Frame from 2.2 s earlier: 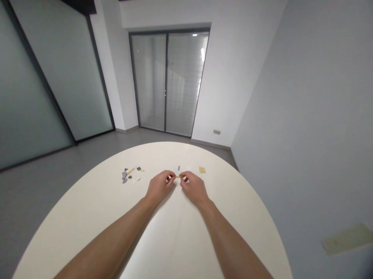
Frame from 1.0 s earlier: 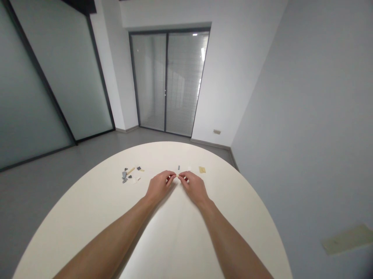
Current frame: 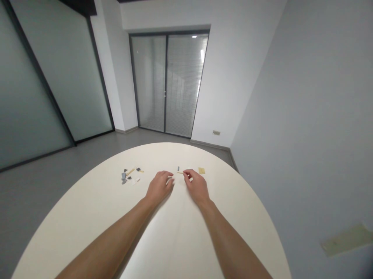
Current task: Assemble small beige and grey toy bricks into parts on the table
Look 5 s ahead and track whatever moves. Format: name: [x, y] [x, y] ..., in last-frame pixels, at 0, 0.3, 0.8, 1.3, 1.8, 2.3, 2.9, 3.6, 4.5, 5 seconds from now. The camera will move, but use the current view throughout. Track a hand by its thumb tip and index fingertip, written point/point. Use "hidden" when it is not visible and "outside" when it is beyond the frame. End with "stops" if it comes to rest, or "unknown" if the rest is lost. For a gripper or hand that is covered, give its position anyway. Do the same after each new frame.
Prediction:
flat beige toy brick: [181, 173] [187, 170] [194, 170] [201, 169] stops
right hand: [186, 174]/[183, 173] [191, 173]/[190, 171] [197, 172]/[196, 171] [202, 170]/[202, 170] [202, 172]/[201, 169] [202, 174]/[201, 170] stops

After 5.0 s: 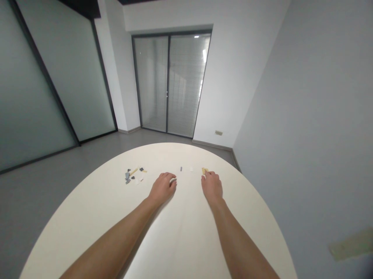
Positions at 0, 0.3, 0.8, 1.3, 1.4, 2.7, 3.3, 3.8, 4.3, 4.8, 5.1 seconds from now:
small white toy brick: hidden hidden hidden hidden hidden hidden hidden [139, 171] [149, 166] [179, 178] [180, 177]
left hand: [175, 182]/[177, 179] [170, 178]/[172, 175] [141, 167]/[139, 164] [131, 170]/[132, 173] [132, 170]/[132, 172] [137, 173]/[136, 174] [138, 173]/[137, 174] [138, 174]/[138, 170] [148, 167]/[147, 168] [176, 179]/[176, 179] [178, 181]/[179, 181]
right hand: [204, 176]/[205, 174] [201, 177]/[201, 172] [195, 178]/[193, 175] [195, 178]/[191, 177] [194, 178]/[192, 177] [194, 179]/[191, 177] [194, 179]/[191, 177] [193, 179]/[190, 177] [193, 179]/[190, 177] [185, 179]/[183, 179] [182, 179]/[181, 180]

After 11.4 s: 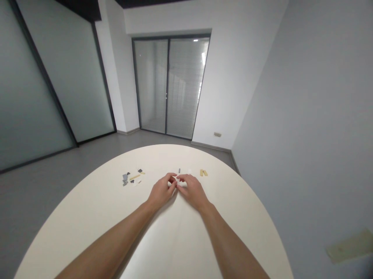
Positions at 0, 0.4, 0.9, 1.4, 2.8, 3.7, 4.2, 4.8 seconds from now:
right hand: [178, 185]/[177, 179] [179, 183]/[181, 180] [180, 180]/[184, 178] [184, 176]/[185, 178] [182, 181]/[182, 180] [180, 182]/[183, 182] [180, 183]/[179, 177] [179, 183]/[180, 177]

